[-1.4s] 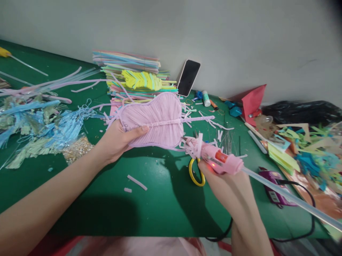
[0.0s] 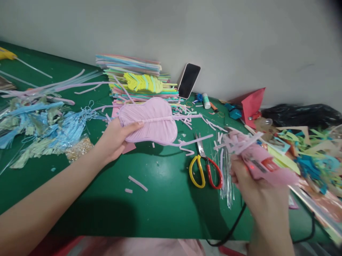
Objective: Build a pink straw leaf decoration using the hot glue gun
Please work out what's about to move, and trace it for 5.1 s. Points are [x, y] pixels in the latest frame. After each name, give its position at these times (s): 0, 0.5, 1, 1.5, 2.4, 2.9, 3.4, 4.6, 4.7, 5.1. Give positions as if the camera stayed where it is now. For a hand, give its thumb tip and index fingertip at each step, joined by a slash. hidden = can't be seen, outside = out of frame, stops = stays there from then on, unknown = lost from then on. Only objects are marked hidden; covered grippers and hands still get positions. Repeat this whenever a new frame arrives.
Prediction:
pink leaf-shaped fan decoration: [148, 121] [146, 128] [148, 147] [147, 148] [149, 146] stops
pink hot glue gun: [258, 158] [212, 161] [202, 159] stops
left hand: [147, 124]/[146, 113] [140, 122]/[140, 121] [144, 139]/[144, 131] [147, 164]/[147, 168] [146, 190]/[154, 169] [145, 190]/[154, 166] [148, 165]/[150, 169] [151, 167]/[152, 171] [150, 166]/[151, 172] [151, 167]/[154, 169]
right hand: [230, 162]/[233, 168] [215, 167]/[221, 161] [171, 179]/[168, 180] [165, 183]/[160, 182] [173, 167]/[165, 173] [171, 163]/[166, 168] [170, 163]/[165, 168] [170, 159]/[165, 166] stops

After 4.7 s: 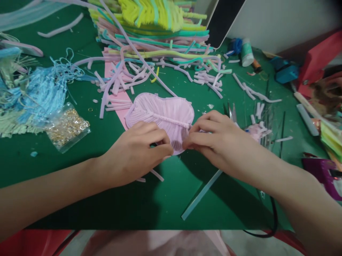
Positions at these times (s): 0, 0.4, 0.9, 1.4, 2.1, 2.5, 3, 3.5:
left hand: [166, 151]/[166, 156] [168, 151]/[170, 154] [174, 163]/[167, 161] [174, 166]/[172, 157] [175, 167]/[177, 156] [173, 169]/[177, 156] [182, 173]/[188, 148] [181, 164]/[185, 151]
right hand: [193, 140]/[184, 149] [192, 140]/[186, 149] [190, 140]/[186, 149] [193, 139]/[184, 148] [202, 142]/[189, 136] [202, 134]/[200, 139] [198, 131]/[195, 135] [198, 128]/[196, 134]

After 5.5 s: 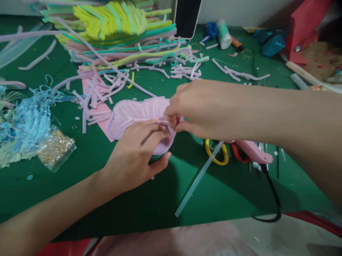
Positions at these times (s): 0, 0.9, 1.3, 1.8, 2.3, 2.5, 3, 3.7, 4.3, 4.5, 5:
pink leaf-shaped fan decoration: [144, 122] [143, 121] [143, 121] [141, 122] [140, 123] [140, 122] [140, 121] [138, 122] [138, 121] [138, 122] [148, 77]
left hand: [165, 151]/[169, 137] [165, 151]/[166, 137] [163, 149]/[168, 141] [160, 152]/[170, 143] [163, 160]/[171, 152] [163, 159]/[170, 150] [166, 162]/[172, 140] [167, 164]/[170, 141] [171, 166]/[170, 140] [166, 159]/[165, 133] [53, 103]/[84, 118]

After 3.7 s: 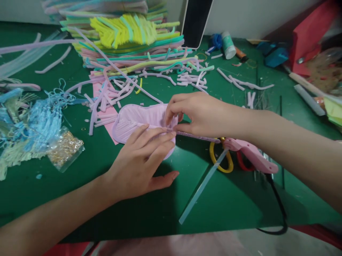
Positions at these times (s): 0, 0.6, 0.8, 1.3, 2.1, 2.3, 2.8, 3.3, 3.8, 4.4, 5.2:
pink leaf-shaped fan decoration: [146, 126] [146, 126] [146, 126] [161, 86] [163, 116] [160, 117] [162, 118] [161, 120] stops
left hand: [173, 169]/[177, 146] [176, 171]/[176, 145] [173, 164]/[173, 139] [77, 109]/[101, 122] [157, 124]/[166, 121] [156, 124]/[164, 122] [155, 124]/[165, 124] [156, 122]/[168, 125] stops
right hand: [174, 127]/[168, 127] [176, 127]/[167, 116] [180, 130]/[182, 121] [185, 118]/[194, 131] [178, 141]/[166, 145] [166, 148]/[160, 150] [167, 148]/[161, 150] [172, 146]/[165, 147] [172, 146]/[168, 148] [172, 146]/[167, 151] [182, 128]/[176, 132]

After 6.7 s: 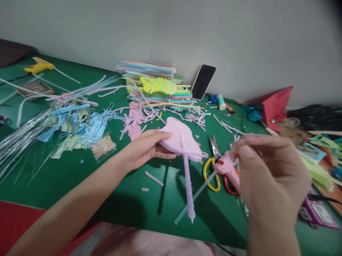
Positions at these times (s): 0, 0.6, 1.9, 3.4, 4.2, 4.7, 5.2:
pink leaf-shaped fan decoration: [181, 139] [191, 133] [205, 122] [198, 133] [204, 127] stops
left hand: [172, 137]/[176, 138] [178, 138]/[181, 138] [190, 161]/[189, 134] [192, 163]/[189, 146] [189, 160]/[187, 156] [179, 144]/[176, 143] [178, 146]/[175, 151]
right hand: [235, 152]/[240, 150] [198, 154]/[192, 158] [194, 158]/[194, 163] [193, 156]/[192, 162] [193, 156]/[193, 166] [195, 157]/[193, 163] [194, 156]/[192, 163]

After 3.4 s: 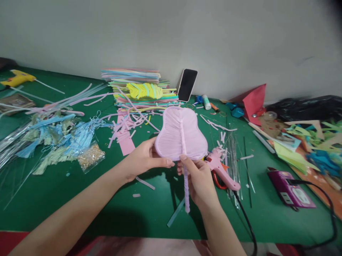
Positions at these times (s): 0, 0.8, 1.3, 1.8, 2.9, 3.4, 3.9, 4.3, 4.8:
pink leaf-shaped fan decoration: [182, 134] [187, 128] [189, 129] [188, 130] [175, 137] [183, 133] [179, 135] [175, 137] [164, 137]
left hand: [177, 163]/[175, 147] [175, 161]/[174, 157] [164, 146]/[163, 146] [164, 148]/[162, 154] [166, 140]/[160, 151] [167, 145]/[161, 148] [162, 138]/[160, 149] [162, 140]/[157, 145] [159, 136]/[160, 135]
right hand: [179, 157]/[179, 163] [179, 157]/[181, 166] [181, 157]/[181, 164] [180, 157]/[180, 163] [183, 159]/[182, 166] [176, 159]/[178, 166] [174, 161]/[176, 170] [171, 163]/[172, 170] [167, 167]/[161, 169]

